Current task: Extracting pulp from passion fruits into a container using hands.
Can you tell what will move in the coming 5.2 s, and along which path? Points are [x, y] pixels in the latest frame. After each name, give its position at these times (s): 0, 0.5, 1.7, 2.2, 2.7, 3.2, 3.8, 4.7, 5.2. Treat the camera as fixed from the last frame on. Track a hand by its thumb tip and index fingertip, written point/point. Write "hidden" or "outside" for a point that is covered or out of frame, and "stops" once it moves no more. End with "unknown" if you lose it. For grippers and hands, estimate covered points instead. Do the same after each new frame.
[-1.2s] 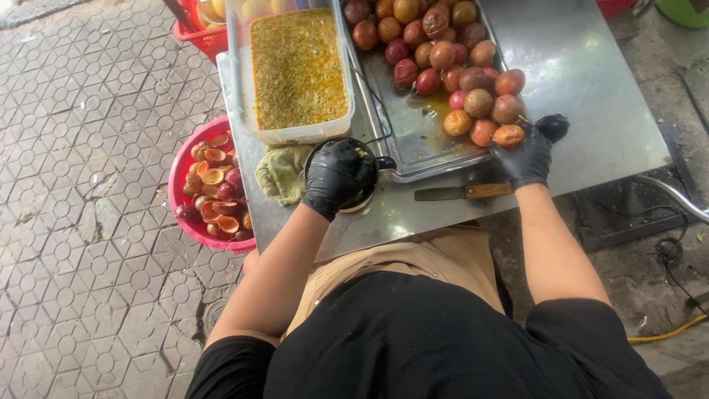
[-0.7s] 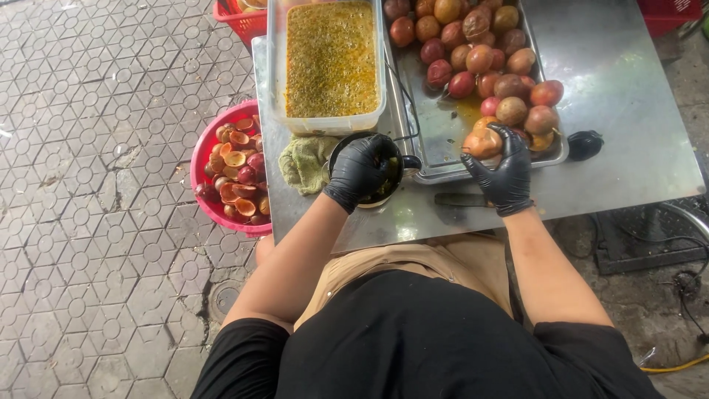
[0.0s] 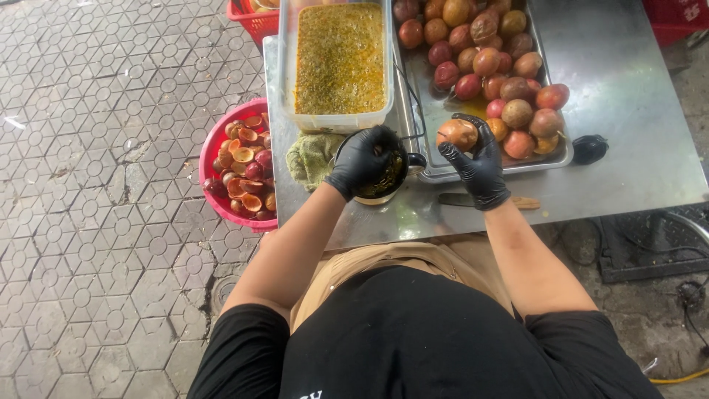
orange passion fruit (split open into a half): [458, 135] [456, 151] [381, 129] [404, 128] hidden hidden hidden hidden hidden
passion fruit half with pulp: hidden hidden [358, 138] [343, 144] [335, 141] stops
left hand: [393, 152]/[393, 144] [221, 120]/[247, 113] [359, 133]/[355, 115] [337, 128]/[350, 128] [313, 138]/[328, 128] [312, 137]/[330, 130] [317, 138]/[328, 130] [338, 145]/[330, 131] [344, 147]/[328, 129]
right hand: [442, 148]/[457, 119] [447, 156]/[451, 132] [408, 106]/[385, 104] [401, 115]/[387, 122] [354, 165]/[350, 152] [346, 173]/[344, 156] [340, 177]/[342, 163] [338, 177]/[337, 167] [348, 170]/[339, 161]

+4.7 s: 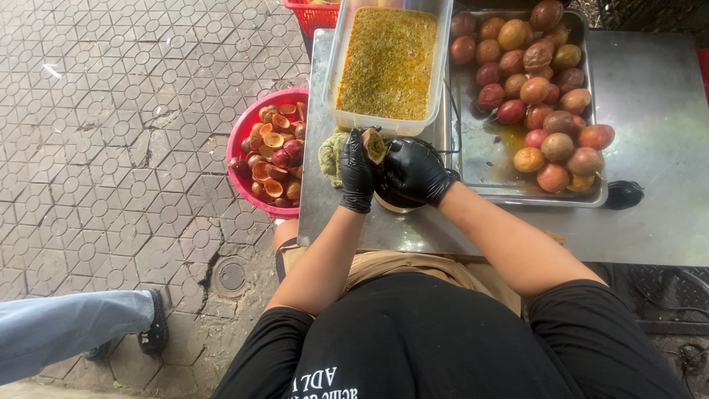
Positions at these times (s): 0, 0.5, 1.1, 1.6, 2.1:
orange passion fruit (split open into a half): hidden hidden [445, 137] [413, 103] hidden
passion fruit half with pulp: [374, 145] [375, 146] [408, 154] hidden hidden
left hand: [378, 146]/[373, 131] [384, 149]/[372, 129] [415, 158]/[415, 140] [435, 173]/[432, 152] [435, 180]/[424, 156]
right hand: [378, 178]/[378, 168] [387, 173]/[380, 162] [423, 148]/[435, 123] [400, 122]/[409, 88] [290, 104]/[291, 113]

